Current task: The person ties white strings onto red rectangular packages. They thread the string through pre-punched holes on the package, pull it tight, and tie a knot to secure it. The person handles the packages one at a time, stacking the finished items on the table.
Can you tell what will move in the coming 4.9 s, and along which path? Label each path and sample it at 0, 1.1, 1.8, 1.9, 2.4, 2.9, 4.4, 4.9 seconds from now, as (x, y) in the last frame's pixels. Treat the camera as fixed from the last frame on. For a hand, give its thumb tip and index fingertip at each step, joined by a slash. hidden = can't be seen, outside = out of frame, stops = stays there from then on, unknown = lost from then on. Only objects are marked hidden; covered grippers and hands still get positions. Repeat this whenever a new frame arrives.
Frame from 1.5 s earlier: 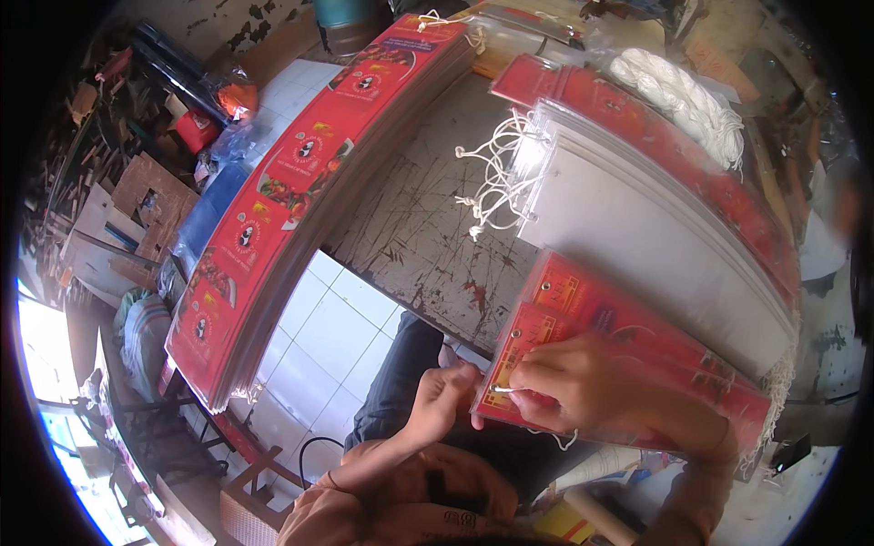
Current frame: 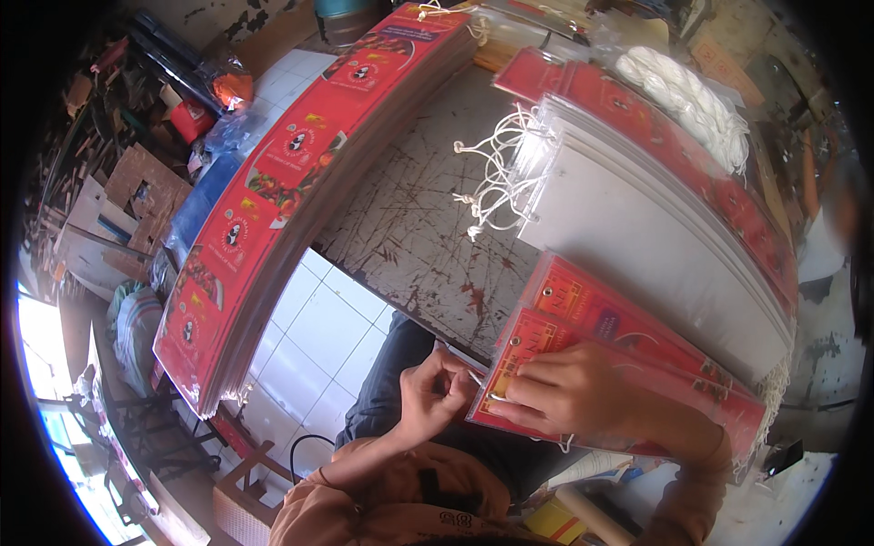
red rectangular package with white back: (639, 399) (618, 382) (601, 362) (592, 361) (616, 371) (610, 370) stops
white string: (508, 401) (495, 338) (602, 330) (581, 328) (544, 389) (536, 381) (529, 377) (529, 378)
left hand: (464, 371)/(459, 375) (360, 234)/(371, 240) (498, 283)/(490, 282) (492, 282)/(487, 284) (509, 294)/(504, 291) (467, 316)/(515, 265) (496, 307)/(513, 281) (495, 308)/(512, 282)
right hand: (501, 408)/(513, 391) (555, 381)/(568, 370) (823, 245)/(782, 318) (830, 220)/(812, 284) (566, 305)/(563, 297) (552, 296)/(545, 280) (532, 298)/(544, 283) (524, 307)/(547, 294)

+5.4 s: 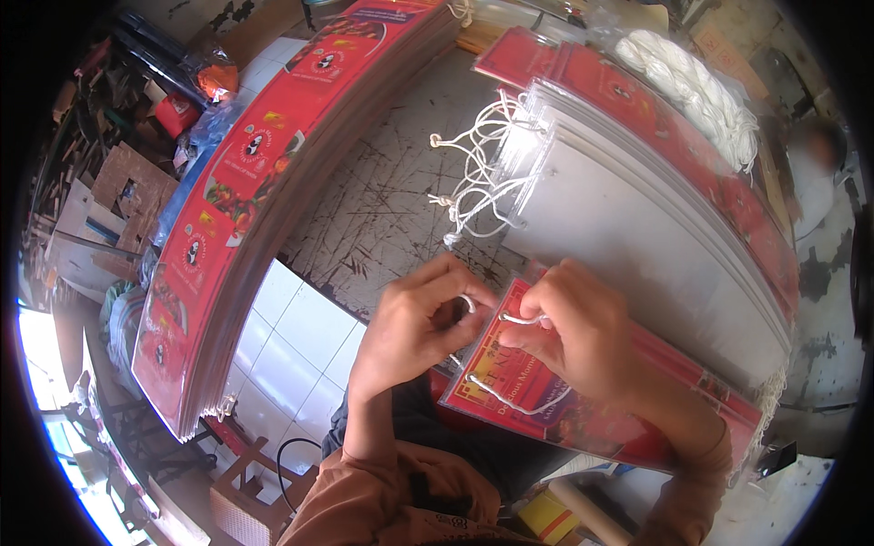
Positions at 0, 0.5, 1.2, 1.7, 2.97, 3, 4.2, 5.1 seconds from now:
red rectangular package with white back: (595, 396) (634, 381) stops
white string: (508, 401) (468, 325) (509, 352) (508, 337) (503, 325) (501, 326) (493, 361) (451, 351)
left hand: (471, 313)/(483, 299) (334, 249)/(344, 244) (519, 372)/(525, 354) (484, 347)/(505, 332) (528, 490)/(449, 267) (525, 491)/(441, 267) (408, 397)/(492, 372) (408, 409)/(403, 405)
right hand: (497, 336)/(537, 312) (532, 313)/(544, 298) (528, 366)/(540, 347) (525, 353)/(530, 337) (517, 353)/(524, 336) (516, 354)/(523, 336) (494, 445)/(483, 456) (469, 444)/(464, 446)

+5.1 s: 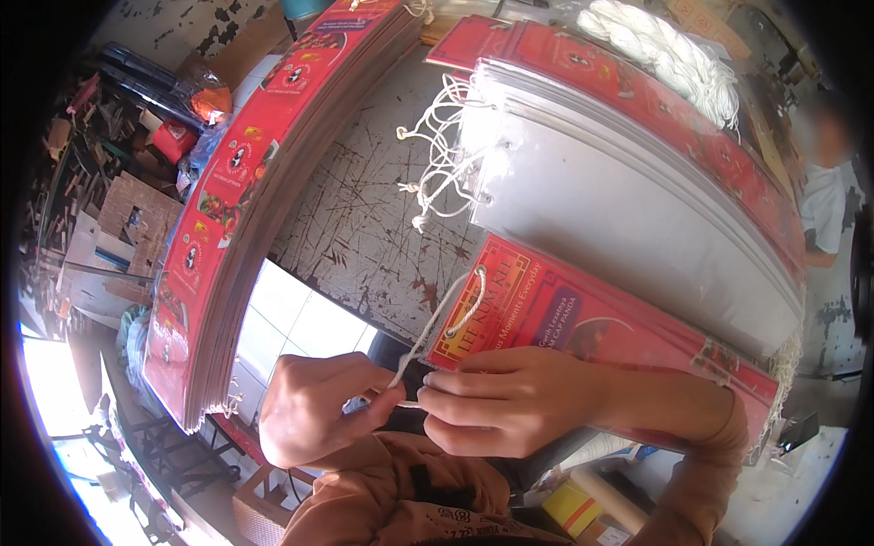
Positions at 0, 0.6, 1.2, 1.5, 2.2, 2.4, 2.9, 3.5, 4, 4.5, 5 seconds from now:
white string: (430, 328) (424, 311) (442, 294) (482, 305) (484, 300) (487, 292) (496, 282) (472, 278) (481, 288) (484, 273) (477, 278)
left hand: (392, 387)/(387, 384) (386, 351)/(382, 331) (394, 302)/(432, 295) (462, 349)/(494, 316) (503, 336)/(488, 316) (508, 320)/(496, 298) (479, 303)/(502, 289) (452, 288)/(463, 270) (463, 292)/(445, 253) (484, 291)/(470, 260) (468, 283)/(456, 278)
right hand: (452, 421)/(447, 422) (442, 407)/(457, 399) (468, 391)/(479, 375) (486, 360)/(491, 349) (501, 304)/(503, 300) (502, 291)/(504, 283) (515, 264)/(510, 258) (484, 288)/(490, 268) (497, 304)/(492, 286) (500, 275)/(485, 269) (500, 294)/(484, 274)

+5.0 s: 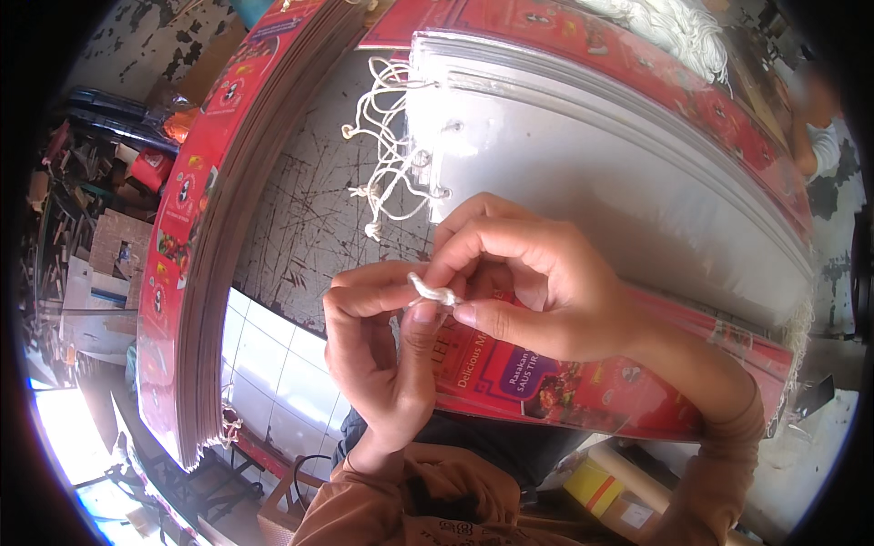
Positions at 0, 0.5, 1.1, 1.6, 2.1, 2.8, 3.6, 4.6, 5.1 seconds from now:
red rectangular package with white back: (598, 360) (598, 360) (598, 360) (598, 360) (598, 360) (598, 360) (637, 222) (634, 212) (634, 212)
white string: (432, 295) (426, 304) (435, 311) (429, 317) (432, 310) (405, 293) (397, 262) (353, 194) (353, 194)
left hand: (424, 301)/(407, 297) (393, 305)/(374, 298) (421, 320)/(379, 279) (461, 306)/(432, 297) (453, 312)/(422, 306) outside (397, 6)/outside (530, 123)/(557, 124) (534, 125)/(557, 127)
right hand: (462, 309)/(438, 290) (473, 303)/(442, 288) (476, 301)/(458, 286) (474, 301)/(460, 290) (470, 297)/(460, 286) (541, 394)/(522, 363) (685, 342)/(706, 304) (804, 430)/(811, 433) (736, 434)/(732, 426)

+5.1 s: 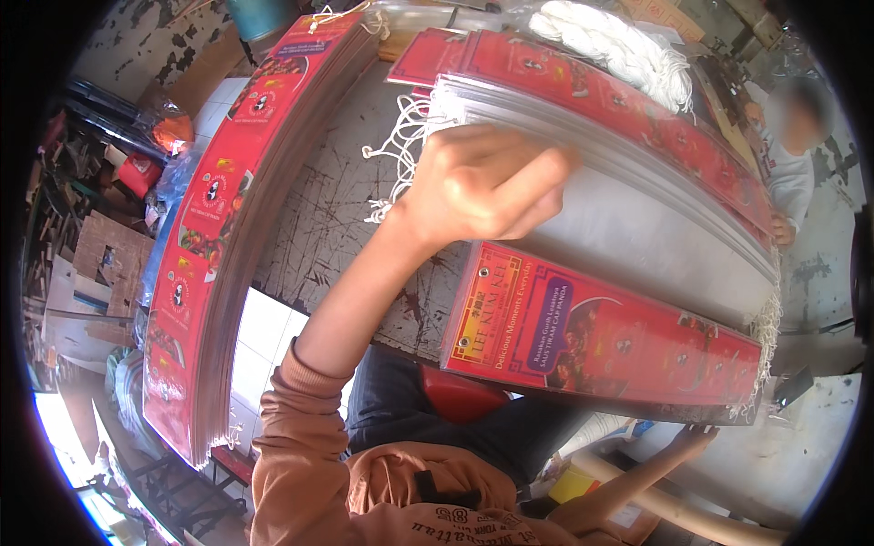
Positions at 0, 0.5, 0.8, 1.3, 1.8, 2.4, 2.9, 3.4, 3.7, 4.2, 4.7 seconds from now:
white string: hidden hidden hidden hidden hidden hidden hidden (764, 435) (634, 393) (536, 340) (532, 333)
left hand: (534, 159)/(552, 162) (542, 168)/(558, 166) (531, 150)/(555, 152) (527, 152)/(550, 154) (526, 155)/(545, 158) (529, 155)/(549, 157) (532, 158)/(551, 158) (546, 170)/(562, 167) (538, 178)/(555, 176) (543, 193)/(558, 187) (553, 189)/(569, 182)
right hand: (716, 428)/(711, 422) (722, 442)/(718, 440) (723, 433)/(727, 431) (730, 435)/(734, 433) (742, 430)/(742, 424) (739, 417)/(744, 416) (735, 420)/(735, 423) (769, 459)/(775, 440) (594, 436)/(611, 416) (543, 365)/(535, 349) (550, 353)/(534, 346)

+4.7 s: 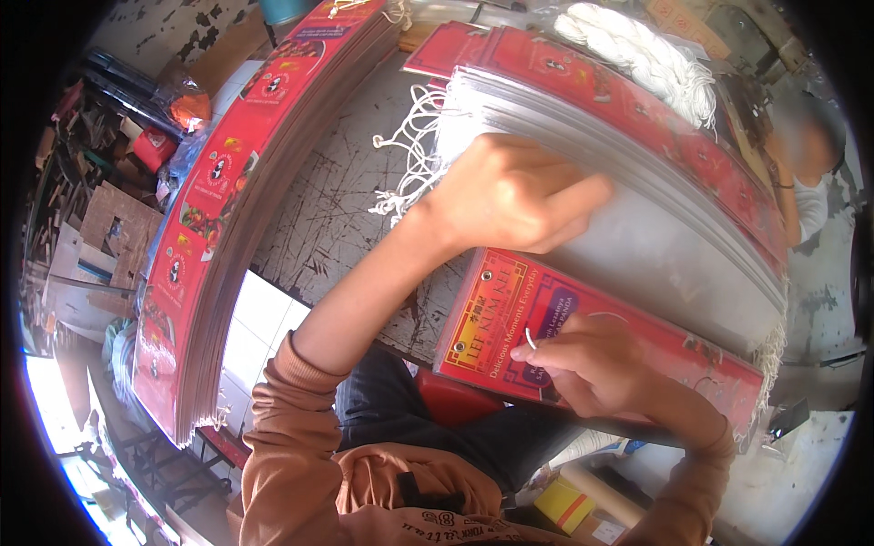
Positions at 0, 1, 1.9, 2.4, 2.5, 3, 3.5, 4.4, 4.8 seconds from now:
red rectangular package: (598, 349) (598, 349) (595, 343) (594, 361) (592, 369) (591, 368) (591, 366) (591, 367) (598, 333)
white string: (531, 341) (548, 285) (532, 303) (529, 324) (516, 363) (514, 353) (512, 356) (507, 353) (554, 260)
left hand: (565, 193)/(582, 187) (566, 220)/(584, 210) (544, 209)/(544, 203) (525, 260)/(553, 236) (524, 283)/(560, 253) (527, 294)/(560, 261) (540, 286)/(559, 254) (546, 179)/(550, 161) (551, 178)/(548, 163)
right hand: (547, 364)/(532, 355) (554, 330)/(544, 292) (551, 340)/(536, 308) (539, 358)/(529, 331) (528, 381)/(515, 362) (525, 378)/(509, 356) (525, 376)/(509, 357) (531, 379)/(510, 356) (557, 318)/(553, 270)

